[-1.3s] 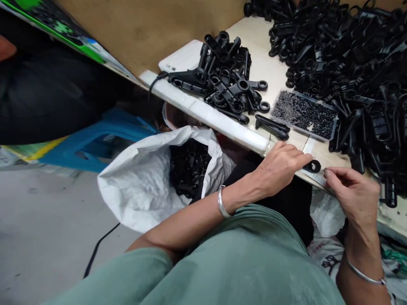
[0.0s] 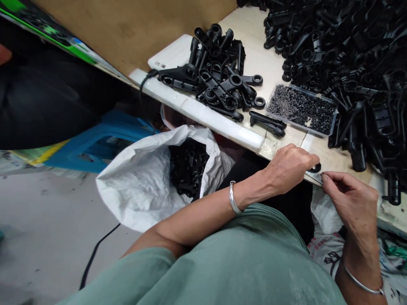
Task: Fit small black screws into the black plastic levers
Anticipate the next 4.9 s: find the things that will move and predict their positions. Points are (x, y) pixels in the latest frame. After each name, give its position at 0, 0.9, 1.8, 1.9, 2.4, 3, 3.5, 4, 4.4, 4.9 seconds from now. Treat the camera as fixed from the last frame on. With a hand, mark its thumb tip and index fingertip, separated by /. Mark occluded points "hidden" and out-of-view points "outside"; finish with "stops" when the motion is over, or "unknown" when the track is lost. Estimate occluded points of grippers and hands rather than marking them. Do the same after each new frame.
black plastic lever: (313, 168) (314, 168) (307, 165) (306, 165) (306, 164) (305, 165) (305, 163) (304, 166) (302, 164) (309, 173)
small black screw: (321, 175) (318, 172) (316, 168) (315, 168) hidden hidden hidden hidden hidden hidden
left hand: (301, 161)/(308, 166) (305, 163)/(310, 169) (300, 167)/(310, 163) (300, 167)/(311, 162) (301, 167)/(312, 163) (302, 167)/(311, 165) (301, 168)/(311, 165) (300, 167)/(312, 163) (302, 170)/(310, 161) (310, 177)/(316, 169)
right hand: (324, 176)/(322, 178) (320, 173)/(319, 175) (319, 170)/(317, 173) (319, 170)/(316, 172) (313, 168)/(313, 171) (314, 166)/(317, 173) (314, 166)/(317, 173) (318, 168)/(317, 176) (318, 167)/(324, 164) (314, 173)/(326, 165)

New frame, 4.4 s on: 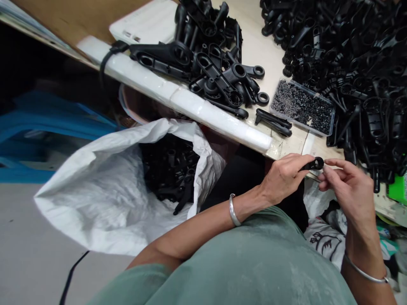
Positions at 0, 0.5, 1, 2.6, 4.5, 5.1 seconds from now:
black plastic lever: (312, 164) (320, 172) (314, 171) (317, 173) hidden hidden
black plastic lever: (273, 126) (273, 126) (273, 126) (273, 126) hidden (309, 162)
left hand: (308, 168)/(315, 160) (319, 176)/(326, 169) (315, 174)/(321, 167) (319, 177)/(330, 172) (317, 159)/(314, 160) (305, 166)/(313, 162)
right hand: (322, 165)/(323, 162) (320, 172)/(328, 163) (324, 171)/(323, 162) (324, 170)/(323, 159) (360, 169)/(357, 160) (309, 170)/(310, 157)

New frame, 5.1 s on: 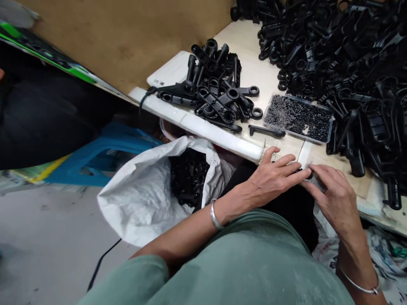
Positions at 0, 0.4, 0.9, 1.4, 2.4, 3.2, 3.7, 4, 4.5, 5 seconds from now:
black plastic lever: (303, 171) (296, 167) stops
small black screw: hidden hidden hidden hidden hidden hidden (309, 127) (313, 126) (315, 129) (323, 139)
left hand: (298, 176)/(308, 172) (290, 171)/(292, 169) (292, 172)/(292, 172) (291, 172)/(292, 174) (292, 172)/(295, 172) (274, 111)/(279, 123) (286, 107)/(290, 117) (279, 110)/(287, 117) (287, 111)/(294, 114) (315, 137)/(309, 129)
right hand: (304, 180)/(307, 166) (315, 179)/(310, 163) (310, 179)/(308, 167) (304, 176)/(301, 174) (316, 158)/(311, 155) (302, 126)/(298, 132) (310, 127)/(312, 125) (316, 129)/(315, 125) (316, 132)/(316, 128) (325, 145)/(327, 138)

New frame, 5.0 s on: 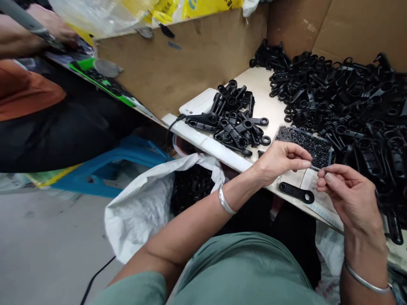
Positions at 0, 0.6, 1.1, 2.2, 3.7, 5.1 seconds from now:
black plastic lever: (296, 192) (296, 192) (296, 192) hidden (307, 195) (301, 194)
small black screw: (323, 170) (321, 185) (321, 188) hidden hidden hidden
left hand: (316, 168)/(311, 160) (327, 192)/(318, 179) (330, 199)/(315, 184) (316, 203)/(322, 206) (294, 196)/(295, 202) (290, 195)/(294, 205)
right hand: (325, 175)/(327, 169) (318, 189)/(327, 186) (319, 189)/(322, 186) (319, 203)/(313, 203) (308, 202)/(308, 203) (307, 197)/(309, 205)

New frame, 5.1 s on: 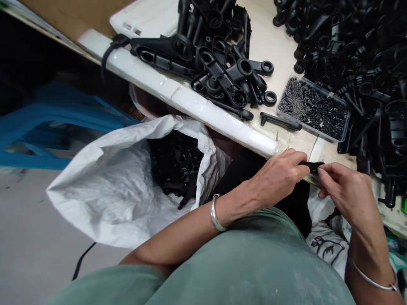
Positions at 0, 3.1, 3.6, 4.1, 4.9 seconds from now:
black plastic lever: (280, 121) (310, 137) (318, 161) stops
left hand: (301, 169)/(301, 178) (306, 134)/(301, 142) (318, 163)/(310, 167) (312, 161)/(308, 167) (314, 170)/(312, 172)

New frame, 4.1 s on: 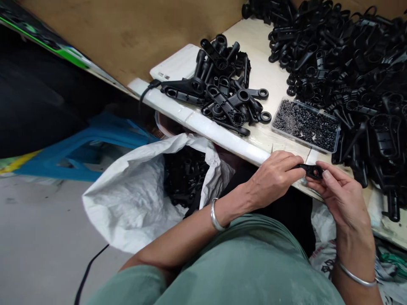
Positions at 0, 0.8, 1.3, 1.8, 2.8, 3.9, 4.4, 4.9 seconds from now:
black plastic lever: (308, 170) (306, 169) (305, 169) (300, 167) stops
small black screw: hidden hidden hidden hidden hidden (319, 136) (314, 133) (308, 126)
left hand: (301, 171)/(300, 176) (302, 178)/(302, 181) (301, 174)/(296, 179) (288, 158)/(288, 166) (287, 110)/(289, 120) (303, 124)/(308, 116) (305, 133)/(312, 128) (304, 127)/(306, 123)
right hand: (322, 172)/(318, 164) (316, 172)/(319, 165) (314, 173)/(316, 166) (321, 146)/(317, 144) (312, 123)/(310, 126) (321, 137)/(320, 134) (314, 132)/(318, 133) (307, 126)/(313, 124)

